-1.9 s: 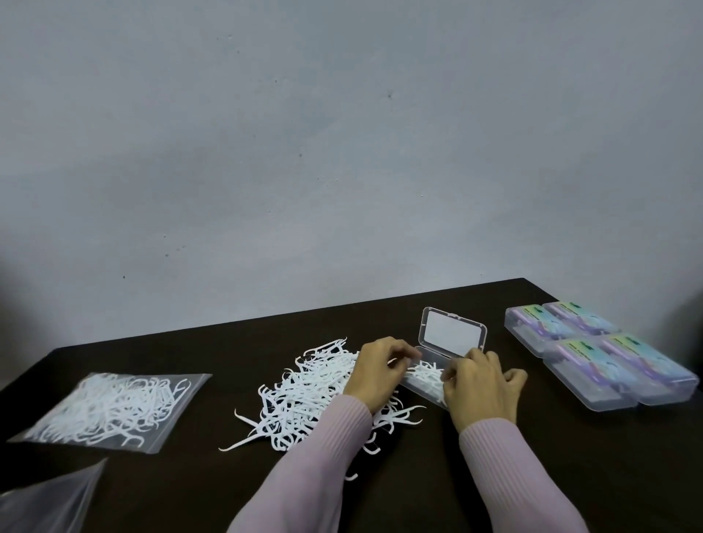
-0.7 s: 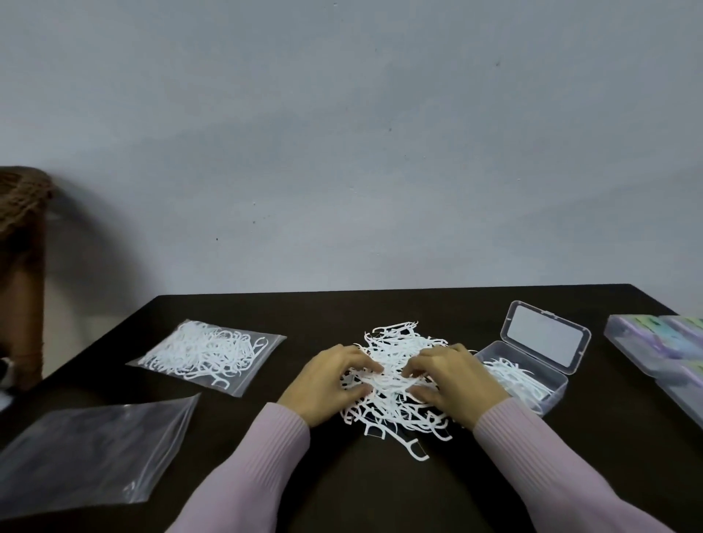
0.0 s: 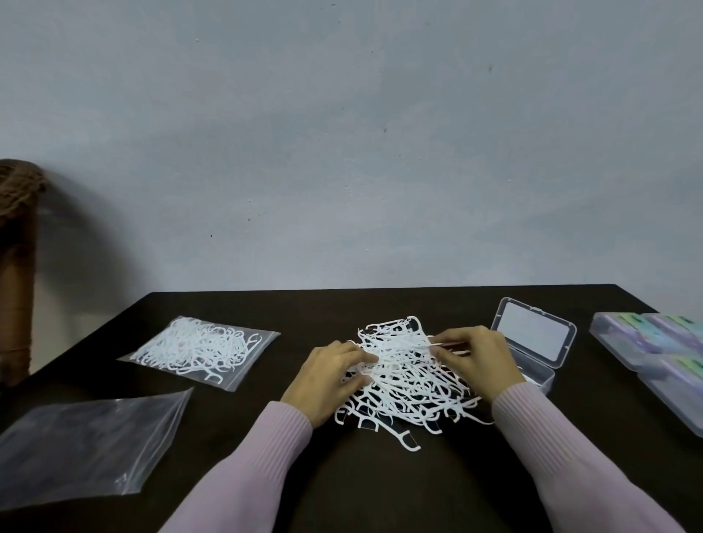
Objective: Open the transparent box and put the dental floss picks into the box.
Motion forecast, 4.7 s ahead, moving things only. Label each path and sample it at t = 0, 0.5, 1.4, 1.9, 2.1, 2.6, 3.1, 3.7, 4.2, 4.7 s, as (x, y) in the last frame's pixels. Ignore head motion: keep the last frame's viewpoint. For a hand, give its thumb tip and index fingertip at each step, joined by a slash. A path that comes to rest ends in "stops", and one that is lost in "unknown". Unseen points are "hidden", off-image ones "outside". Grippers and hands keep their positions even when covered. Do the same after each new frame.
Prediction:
bunch of white floss picks: (418, 347) (492, 334) (494, 347) (496, 353) (498, 356) (501, 362) hidden hidden hidden hidden
bunch of white floss picks: hidden (378, 371) (415, 331) (482, 318) (501, 312) (513, 329) (509, 349) (513, 344) (524, 324) (525, 325)
left hand: (375, 371)/(383, 351) (373, 362)/(381, 354) (398, 333)/(404, 325) (469, 320)/(474, 314) (483, 320)/(489, 313) (494, 326)/(500, 321) (504, 347)/(512, 332) (471, 336)/(478, 324) (507, 356)/(515, 342) (511, 357)/(532, 357)
right hand: (427, 346)/(426, 340) (502, 336)/(499, 326) (507, 352)/(500, 340) (511, 356)/(498, 341) (521, 354)/(505, 339) (520, 343)/(520, 331) (515, 350)/(514, 345) (528, 343)/(523, 336) (534, 335)/(530, 325) (534, 336)/(530, 325)

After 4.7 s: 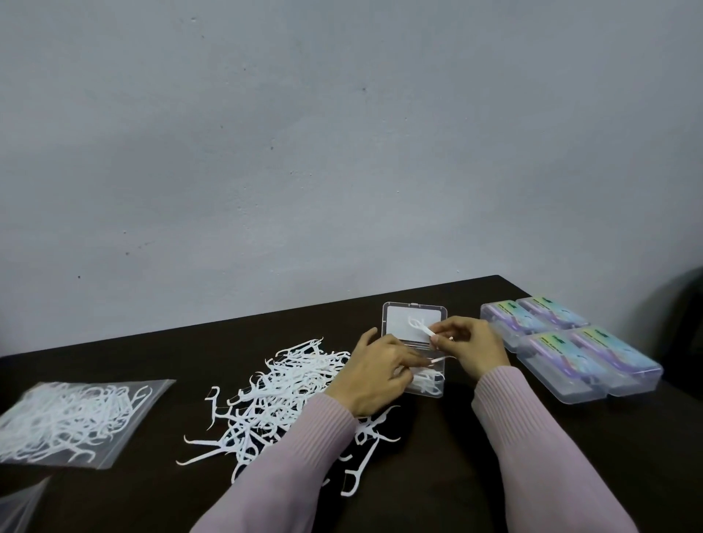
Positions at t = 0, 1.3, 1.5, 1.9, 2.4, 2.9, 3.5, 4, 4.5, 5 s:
bunch of white floss picks: (423, 327) (422, 316) (406, 333) (402, 360) hidden hidden hidden hidden hidden hidden
white floss pick: hidden hidden hidden hidden (392, 359) (390, 333) (399, 317) (386, 296) (413, 344) (410, 365)
white floss pick: hidden hidden hidden hidden hidden (403, 343) (414, 318) (408, 315) (417, 347) (413, 368)
left hand: (412, 362)/(432, 357) (398, 346)/(412, 335) (377, 337)/(392, 328) (392, 358)/(379, 353) (380, 366)/(380, 356) (375, 337)/(381, 330) (380, 321)/(383, 317) (366, 301)/(372, 298) (395, 345)/(399, 340) (396, 353)/(401, 346)
right hand: (432, 337)/(428, 327) (431, 325)/(429, 317) (422, 337)/(417, 329) (412, 345)/(412, 337) (434, 348)/(434, 342) (423, 349)/(425, 340) (410, 323)/(407, 328) (413, 321)/(405, 325) (421, 341)/(426, 334) (429, 343)/(414, 343)

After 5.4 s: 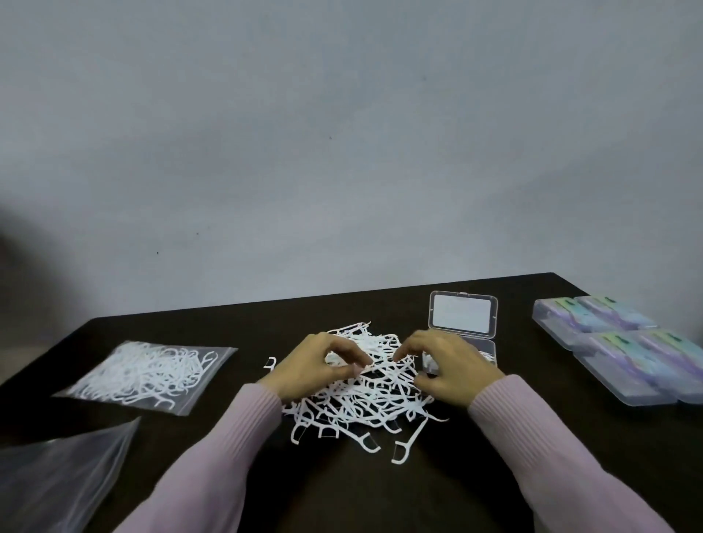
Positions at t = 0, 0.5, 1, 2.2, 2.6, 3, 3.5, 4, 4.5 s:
bunch of white floss picks: hidden hidden hidden (365, 380) (368, 362) (390, 324) (464, 318) (461, 335) (477, 334)
tangled bunch of white floss picks: hidden hidden hidden (322, 390) (325, 371) (318, 340) (408, 291) (435, 285) (424, 288)
left hand: (368, 367)/(375, 361) (339, 430)/(347, 382) (332, 416)/(335, 382) (325, 392)/(327, 379) (322, 369)/(325, 362) (320, 340)/(321, 333) (408, 292)/(409, 282) (431, 288)/(432, 278) (420, 288)/(421, 278)
right hand: (406, 369)/(387, 349) (385, 385)/(375, 365) (358, 400)/(357, 369) (356, 368)/(360, 358) (371, 356)/(369, 344) (394, 332)/(391, 328) (477, 320)/(470, 315) (468, 337)/(457, 321) (459, 336)/(463, 333)

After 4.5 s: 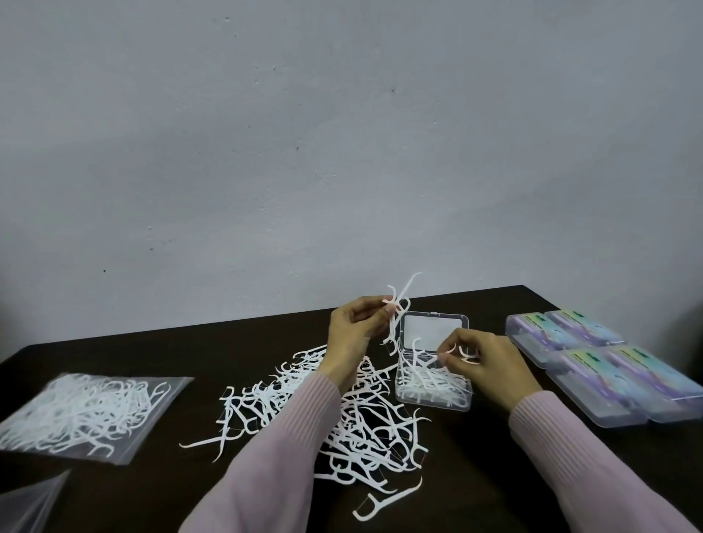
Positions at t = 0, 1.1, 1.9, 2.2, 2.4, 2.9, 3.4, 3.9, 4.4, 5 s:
bunch of white floss picks: (453, 354) (434, 344) (456, 339) (425, 344) (417, 375) (426, 378) hidden hidden hidden hidden
tangled bunch of white floss picks: (398, 308) (387, 305) (392, 311) (386, 307) (383, 307) (384, 307) (382, 307) (381, 305) (381, 306) (432, 340)
white floss pick: hidden hidden hidden hidden hidden (401, 356) (401, 356) (398, 352) (408, 337) (438, 353)
left hand: (394, 307)/(394, 297) (384, 303)/(383, 294) (389, 311)/(390, 301) (382, 306)/(383, 298) (379, 306)/(381, 298) (379, 306)/(380, 298) (377, 303)/(378, 296) (377, 304)/(378, 297) (377, 304)/(378, 296) (419, 344)/(422, 333)
right hand: (435, 358)/(438, 354) (428, 348)/(427, 341) (459, 343)/(436, 316) (423, 348)/(412, 329) (414, 362)/(415, 353) (432, 352)/(448, 352) (413, 356)/(416, 347) (386, 338)/(400, 338) (398, 324)/(407, 325) (439, 338)/(446, 333)

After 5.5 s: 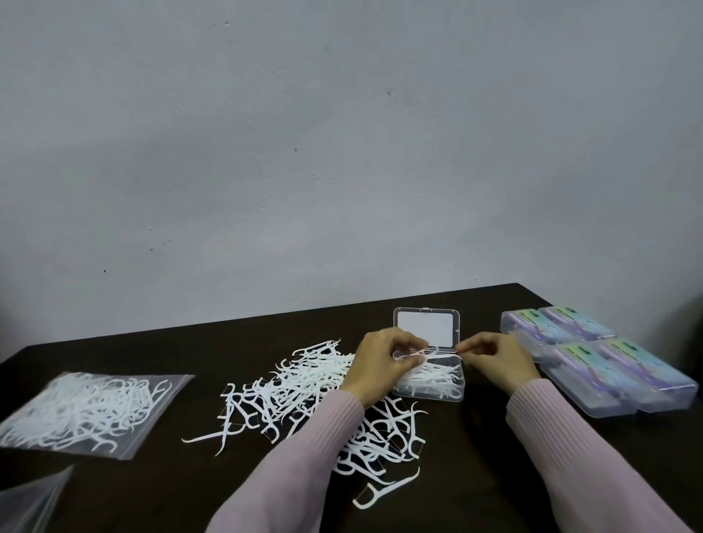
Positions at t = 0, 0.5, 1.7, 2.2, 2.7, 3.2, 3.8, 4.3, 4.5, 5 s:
tangled bunch of white floss picks: (431, 357) (421, 368) (420, 362) (425, 372) hidden hidden hidden hidden hidden hidden
left hand: (423, 352)/(426, 339) (408, 374)/(410, 356) (429, 369)/(416, 346) (415, 365)/(418, 351) (414, 366)/(415, 354) (412, 364)/(421, 357) (415, 359)/(421, 352) (349, 383)/(358, 380) (333, 427)/(338, 404) (341, 451)/(346, 420)
right hand: (458, 355)/(455, 350) (438, 362)/(440, 360) (424, 368)/(429, 357) (435, 361)/(431, 356) (440, 364)/(431, 360) (422, 366)/(422, 362) (414, 356)/(421, 354) (377, 399)/(377, 389) (348, 452)/(356, 396) (364, 422)/(362, 407)

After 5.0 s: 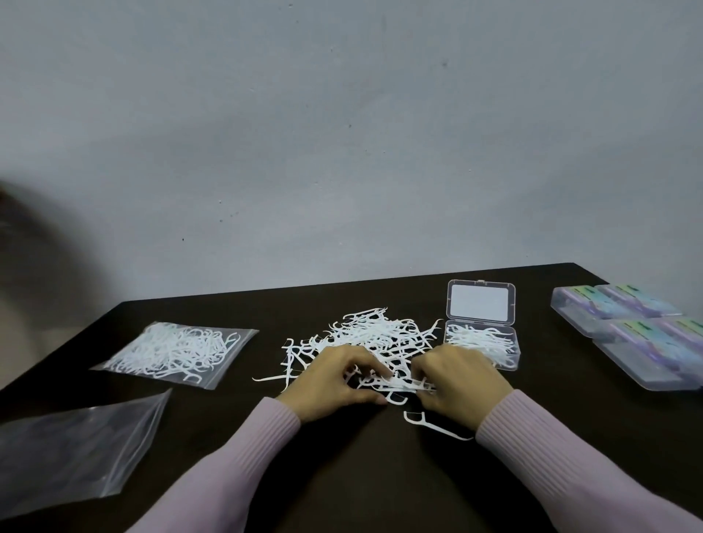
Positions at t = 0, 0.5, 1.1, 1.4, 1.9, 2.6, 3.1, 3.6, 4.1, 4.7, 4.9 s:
bunch of white floss picks: (404, 385) (423, 375) (443, 340) (489, 314) (488, 310) (505, 294) (480, 332) (480, 337) (484, 333) (484, 326) (481, 326)
left hand: (389, 398)/(394, 373) (388, 389)/(392, 350) (386, 373)/(389, 370) (400, 342)/(403, 340) (461, 308)/(464, 304) (467, 311)/(471, 302) (443, 330)/(450, 324) (461, 313)/(467, 307) (476, 334)/(479, 320) (466, 327)/(470, 312) (465, 325)/(474, 306)
right hand: (411, 374)/(409, 363) (424, 370)/(418, 359) (455, 343)/(449, 329) (493, 317)/(489, 305) (494, 317)/(492, 308) (509, 302)/(506, 292) (486, 334)/(469, 308) (505, 325)/(492, 315) (499, 326)/(488, 312) (502, 320)/(497, 310) (496, 323)/(486, 309)

